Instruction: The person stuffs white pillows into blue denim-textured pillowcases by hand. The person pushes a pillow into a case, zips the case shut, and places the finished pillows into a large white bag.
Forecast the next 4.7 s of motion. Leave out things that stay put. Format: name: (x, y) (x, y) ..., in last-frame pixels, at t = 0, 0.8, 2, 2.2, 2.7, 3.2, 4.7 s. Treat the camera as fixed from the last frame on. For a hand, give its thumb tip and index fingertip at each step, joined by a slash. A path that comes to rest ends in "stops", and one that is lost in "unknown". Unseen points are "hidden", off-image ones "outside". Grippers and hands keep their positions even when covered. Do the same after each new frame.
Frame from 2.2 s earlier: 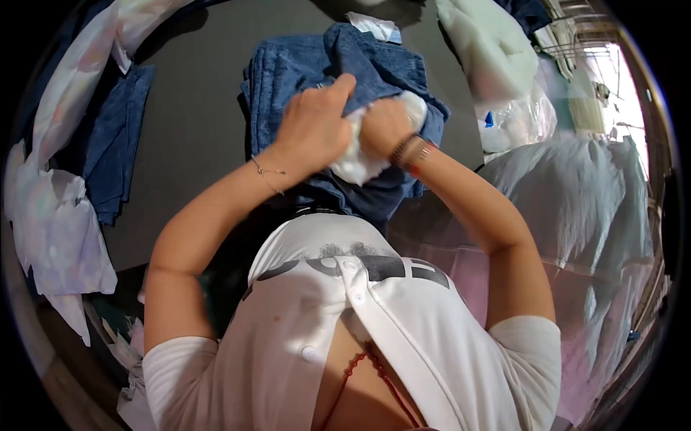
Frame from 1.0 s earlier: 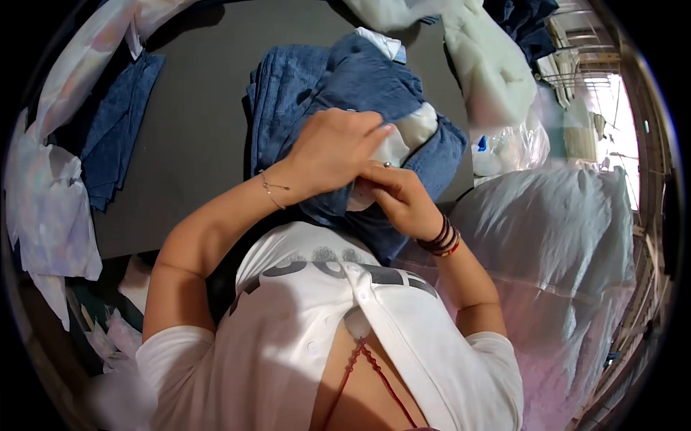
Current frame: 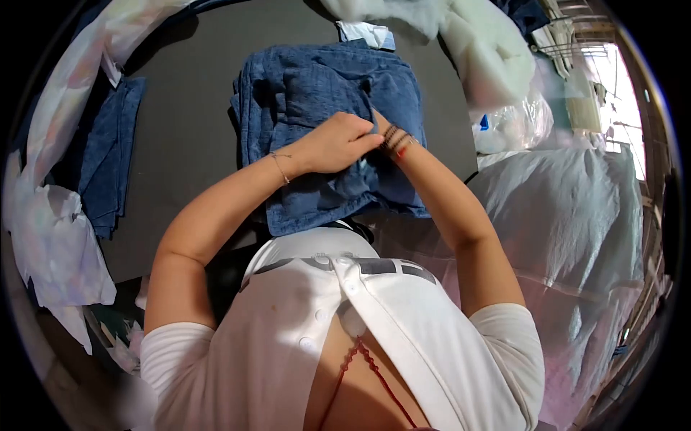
blue denim-textured pillowcase: (340, 135) (344, 154) (356, 155) (353, 147) (341, 155) (363, 158) (373, 163)
white pillow with pastel filling: (373, 118) (384, 110) (386, 135) (396, 137) (407, 145) (416, 151) (422, 165)
left hand: (382, 139)/(356, 142) (361, 80)/(369, 67) (341, 102)/(319, 108) (314, 118)/(304, 151) (270, 140)/(257, 163) (378, 128)/(400, 119) (390, 123)/(371, 129)
right hand: (342, 130)/(336, 108) (376, 126)/(397, 114) (322, 146)/(330, 149) (332, 136)/(338, 142) (399, 134)/(397, 134) (381, 148)/(383, 148) (365, 162)/(370, 162)

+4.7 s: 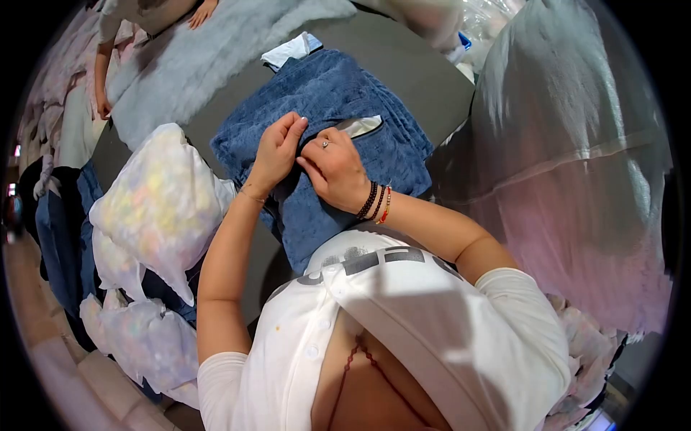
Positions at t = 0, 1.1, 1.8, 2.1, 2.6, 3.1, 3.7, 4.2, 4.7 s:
blue denim-textured pillowcase: (315, 156) (332, 150) (333, 151) (329, 154) (338, 144) (344, 145) hidden hidden hidden
white pillow with pastel filling: (157, 207) (157, 207) (157, 207) (157, 207) (157, 207) (157, 207) (157, 207) (152, 211) (175, 129)
left hand: (307, 117)/(300, 132) (383, 108)/(381, 117) (387, 104)/(376, 114) (386, 102)/(372, 114) (340, 149)/(347, 139) (261, 175)/(260, 174) (298, 166)/(288, 163) (207, 209)/(166, 196) (186, 182)/(166, 161)
right hand: (303, 161)/(306, 159) (376, 133)/(379, 130) (388, 111)/(393, 109) (384, 120)/(386, 118) (383, 129)/(387, 126) (338, 60)/(337, 60) unknown

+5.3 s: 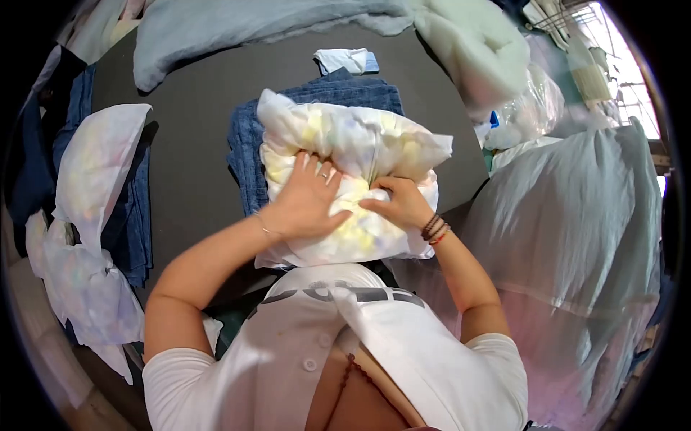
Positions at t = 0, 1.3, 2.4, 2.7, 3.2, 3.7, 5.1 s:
blue denim-textured pillowcase: (313, 135) (301, 177) (295, 171) (295, 163) (284, 171) (297, 163) (331, 182)
white pillow with pastel filling: (348, 181) (394, 192) (375, 195) (337, 221) (384, 177) (356, 223) (279, 249)
left hand: (338, 208)/(336, 168) (314, 190)/(314, 177) (317, 197)/(307, 212) (314, 203)/(308, 214) (331, 233)/(314, 249) (332, 163)/(316, 124) (231, 214)/(217, 189)
right hand: (364, 204)/(372, 190) (428, 177)/(425, 153) (387, 154)/(390, 139) (365, 220)/(346, 178) (304, 140)/(293, 113) (335, 202)/(325, 178) (318, 265)/(300, 257)

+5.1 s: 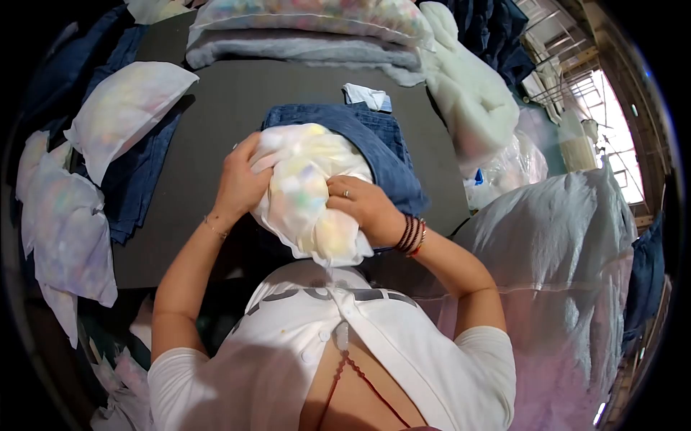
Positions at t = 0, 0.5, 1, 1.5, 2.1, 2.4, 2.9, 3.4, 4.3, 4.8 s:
blue denim-textured pillowcase: (362, 156) (343, 144) (363, 141) (345, 164) (336, 154) (333, 153) (323, 162) (337, 169) (339, 171) (343, 177)
white pillow with pastel filling: (313, 192) (350, 156) (372, 166) (376, 160) (370, 161) (373, 161) (387, 154) (331, 178) stops
left hand: (274, 161)/(269, 138) (292, 136)/(291, 119) (347, 161)/(342, 150) (337, 155)/(336, 142) (349, 151)/(340, 149) (348, 163)/(337, 163) (360, 193)/(350, 195) (305, 165)/(291, 173) (305, 180)/(290, 186) (307, 182)/(292, 188)
right hand: (340, 216)/(330, 202) (364, 138)/(365, 119) (391, 160)/(394, 151) (347, 158)/(353, 149) (352, 150)/(350, 143) (335, 149)/(330, 127) (332, 213)/(323, 210) (560, 339)/(556, 330) (577, 404)/(548, 408) (557, 415)/(541, 405)

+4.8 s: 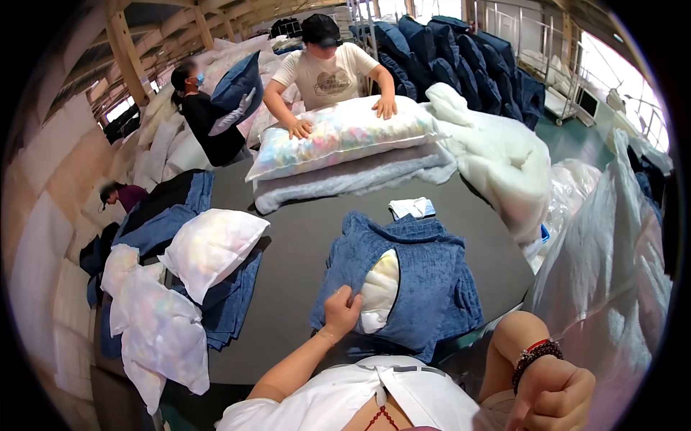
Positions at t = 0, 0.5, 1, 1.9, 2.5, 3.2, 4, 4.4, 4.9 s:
white pillow with pastel filling: (378, 291) (374, 299) (387, 248) (407, 266) (389, 264) (383, 258) (397, 255) (423, 256) (401, 267)
left hand: (359, 295)/(349, 301) (350, 322)/(346, 309) (359, 241)/(366, 233) (362, 292)/(342, 279) (348, 268)/(339, 251) (351, 263)/(345, 267) (355, 287)/(349, 268) (352, 295)/(353, 288) (383, 261)/(381, 254)
right hand: outside (513, 428)/(524, 410) outside (361, 307)/(375, 293) (369, 286)/(370, 276) (360, 280)/(357, 274) (355, 282)/(356, 277) (391, 270)/(391, 270) (391, 283)/(393, 272)

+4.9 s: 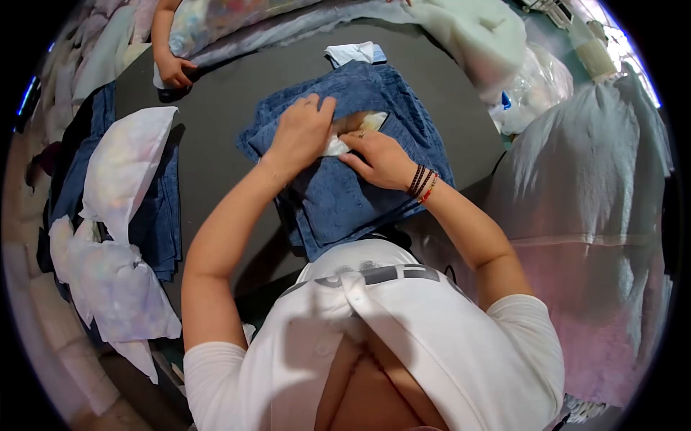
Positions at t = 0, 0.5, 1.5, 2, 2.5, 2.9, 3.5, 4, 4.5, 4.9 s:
blue denim-textured pillowcase: (340, 162) (349, 162) (371, 161) (365, 156) (367, 157) (366, 158) (362, 153) (394, 137) hidden hidden
white pillow with pastel filling: (356, 129) (374, 130) hidden hidden hidden hidden hidden hidden hidden hidden
left hand: (330, 123)/(325, 113) (357, 113)/(363, 130) (404, 115)/(401, 110) (405, 104)/(394, 113) (406, 104)/(394, 111) (401, 124)/(401, 122) (307, 195)/(315, 187) (308, 179)/(305, 160) (437, 215)/(435, 208) unknown
right hand: (346, 153)/(346, 136) (348, 169)/(355, 158) (404, 138)/(406, 135) (416, 116)/(417, 117) (407, 125)/(407, 124) (397, 138)/(395, 130) (401, 126)/(413, 113) (391, 104)/(427, 60) unknown

